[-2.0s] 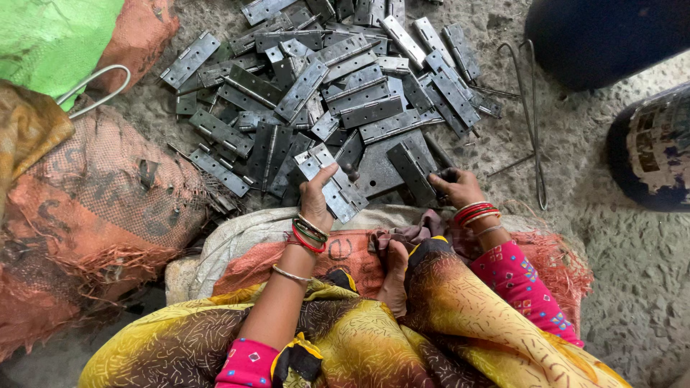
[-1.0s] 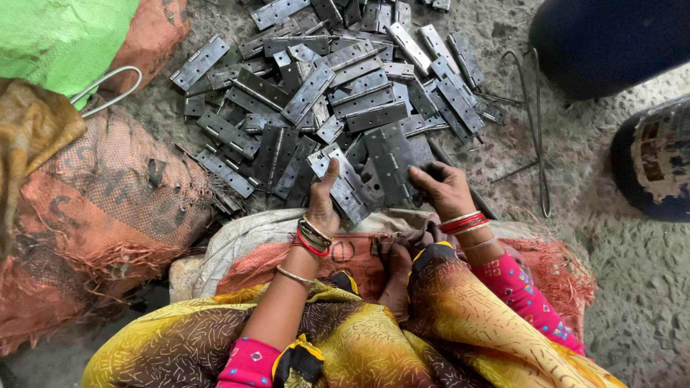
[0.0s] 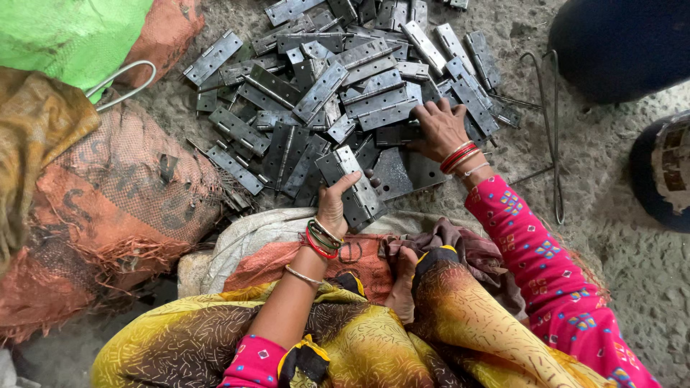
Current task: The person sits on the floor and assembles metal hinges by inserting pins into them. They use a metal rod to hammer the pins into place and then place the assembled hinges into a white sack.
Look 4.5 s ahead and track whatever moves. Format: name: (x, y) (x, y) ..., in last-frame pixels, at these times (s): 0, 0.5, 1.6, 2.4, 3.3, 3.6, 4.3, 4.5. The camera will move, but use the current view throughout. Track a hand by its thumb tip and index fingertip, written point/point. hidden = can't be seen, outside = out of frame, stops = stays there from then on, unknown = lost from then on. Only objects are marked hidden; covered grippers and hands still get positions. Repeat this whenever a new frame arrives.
metal rod: hidden hidden (546, 132) (666, 94) (490, 122) (422, 171) (466, 133) (462, 152)
stack of steel hinges: (350, 188) (354, 184) (418, 161) stops
steel hinge: (401, 134) (382, 150) hidden hidden hidden hidden hidden hidden
left hand: (356, 174)/(363, 170) (344, 164)/(360, 163) (432, 163)/(415, 142) (428, 168)/(417, 146) (426, 168)/(416, 146) (431, 173)/(421, 149) stops
right hand: (410, 142)/(415, 119) (391, 160)/(399, 149) (541, 176)/(543, 168) (580, 196)/(554, 171) (508, 188)/(501, 173) (447, 195)/(449, 187) (481, 186)/(482, 172) (481, 184)/(476, 186)

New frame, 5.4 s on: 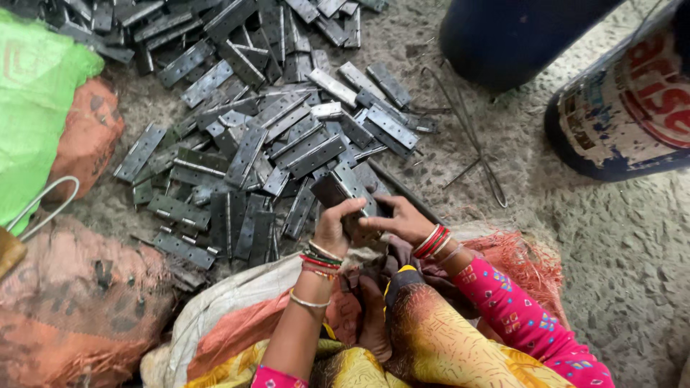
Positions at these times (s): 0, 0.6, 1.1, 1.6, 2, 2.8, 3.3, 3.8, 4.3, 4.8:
dark folded hinge: hidden (301, 209) (301, 209) (301, 209) (241, 196) (291, 202) (458, 170) hidden hidden hidden
left hand: (357, 200)/(357, 193) (346, 184)/(353, 177) (313, 180)/(316, 175) (188, 249)/(189, 241) (196, 236)/(196, 230) (233, 228)/(235, 221) (253, 219)/(252, 213) (278, 193)/(276, 187) (273, 196)/(270, 189) (197, 222)/(196, 217)
right hand: (368, 223)/(364, 205) outside (361, 149)/(362, 146) (278, 215)/(264, 211) (244, 205)/(252, 193) (309, 205)/(310, 190) (454, 174)/(467, 161) unknown

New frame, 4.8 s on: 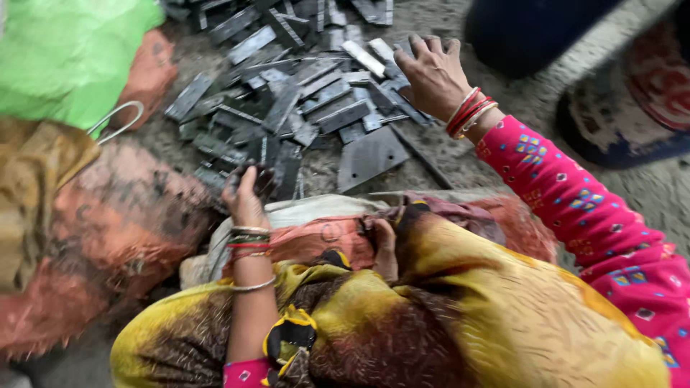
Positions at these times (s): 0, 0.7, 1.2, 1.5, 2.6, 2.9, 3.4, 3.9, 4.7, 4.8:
stack of steel hinges: hidden hidden (264, 136) (250, 155) (266, 177) (252, 178) (261, 176) (244, 178) (258, 178) (258, 177)
dark steel hinge: (262, 152) (262, 152) (262, 152) (262, 152) (262, 152) (262, 152) (271, 140) hidden hidden hidden
shiny steel hinge: (282, 107) (282, 107) (282, 107) (282, 107) (282, 107) (282, 107) (282, 107) (282, 107) (308, 109) (311, 105)
left hand: (251, 169)/(251, 164) (234, 166)/(233, 162) (254, 157)/(258, 153) (254, 156)/(248, 154) (265, 160)/(260, 150) (247, 159)/(244, 150) (248, 162)/(248, 164) (225, 165)/(233, 153) (246, 160)/(253, 153) (249, 162)/(254, 156)
right hand: (409, 90)/(400, 61) (304, 183)/(294, 169) (277, 162)/(275, 141) (267, 173)/(265, 155) (307, 163)/(301, 156) (308, 128)/(294, 114) (286, 148)/(281, 130) (296, 178)/(278, 178) (287, 102)/(301, 98) (295, 108)/(316, 92)

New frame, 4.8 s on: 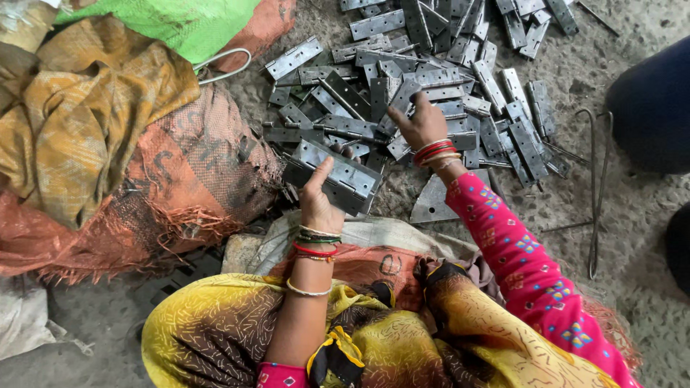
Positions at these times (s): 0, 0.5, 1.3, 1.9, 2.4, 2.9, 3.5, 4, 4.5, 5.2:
stack of steel hinges: (332, 177) (335, 182) (330, 179) (306, 170) (343, 179) (365, 187) (355, 191) (360, 189) (365, 191) (385, 190)
small steel hinge: hidden hidden (371, 162) (378, 133) (434, 175) hidden hidden hidden hidden hidden
folded steel hinge: (444, 136) (444, 136) (444, 136) (444, 136) (444, 136) (444, 136) (424, 138) (453, 174) (453, 163) (405, 182)
left hand: (331, 160)/(333, 152) (335, 163)/(333, 153) (331, 166)/(326, 157) (308, 160)/(305, 142) (347, 169)/(338, 157) (363, 172)/(365, 165) (356, 178)/(354, 170) (361, 175)/(355, 165) (366, 175)/(361, 166) (395, 181)/(387, 174)
right hand: (387, 108)/(413, 97) (418, 116)/(418, 114) (375, 188)/(365, 176) (389, 149)/(387, 141) (447, 197)/(449, 183) (422, 168)/(421, 160) (434, 151)/(438, 141) (475, 182)/(473, 156) (458, 180)/(463, 170) (404, 200)/(410, 189)

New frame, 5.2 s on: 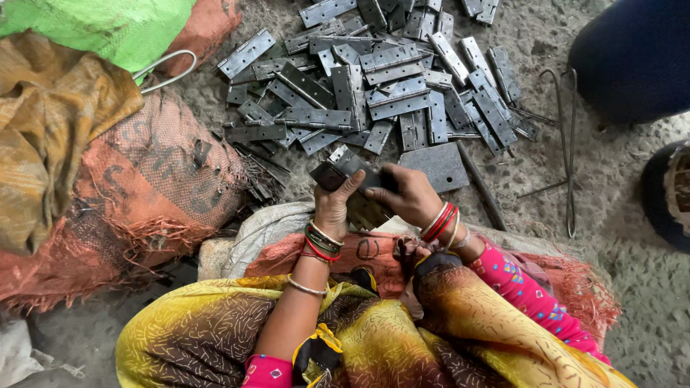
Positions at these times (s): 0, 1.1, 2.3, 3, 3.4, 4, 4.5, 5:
metal rod: (481, 185) (474, 166) (460, 149) (484, 122) (488, 121) (483, 182) (500, 183) (500, 183)
stack of steel hinges: (350, 185) (435, 149) (432, 154) (437, 155) (440, 151) (429, 153) (436, 167) outside
left hand: (359, 176)/(353, 170) (450, 158)/(433, 130) (451, 158)/(436, 131) (451, 161)/(436, 134) (453, 162)/(438, 134) (446, 162)/(432, 135) (438, 156)/(440, 147) (454, 136)/(465, 133)
right hand: (369, 194)/(375, 182) (481, 195)/(498, 193) (481, 188)/(480, 178) (492, 187)/(496, 167) (494, 185)/(498, 170) (499, 209)/(509, 203) (447, 201)/(441, 186) outside

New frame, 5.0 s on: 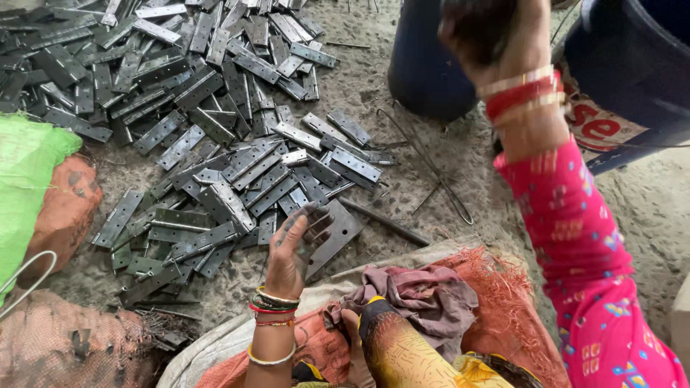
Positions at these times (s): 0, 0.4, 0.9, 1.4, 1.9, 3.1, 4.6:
long steel hinge: (356, 165) (356, 165) (341, 162) (318, 206) (306, 238) (297, 247) (299, 252)
long steel hinge: hidden hidden hidden (338, 184) (338, 184) (336, 181) (317, 235)
left hand: (302, 218)/(314, 207) (277, 219)/(282, 211) (276, 223)/(279, 217) (288, 228)/(285, 224) (309, 234)/(309, 234) (278, 233)/(279, 230) (302, 232)/(300, 236)
right hand: outside/(465, 4) (374, 138)/(378, 135) (352, 180)/(362, 168) (337, 220)/(343, 211) (332, 244)/(333, 247) (341, 196)/(351, 181) (342, 227)/(339, 231)

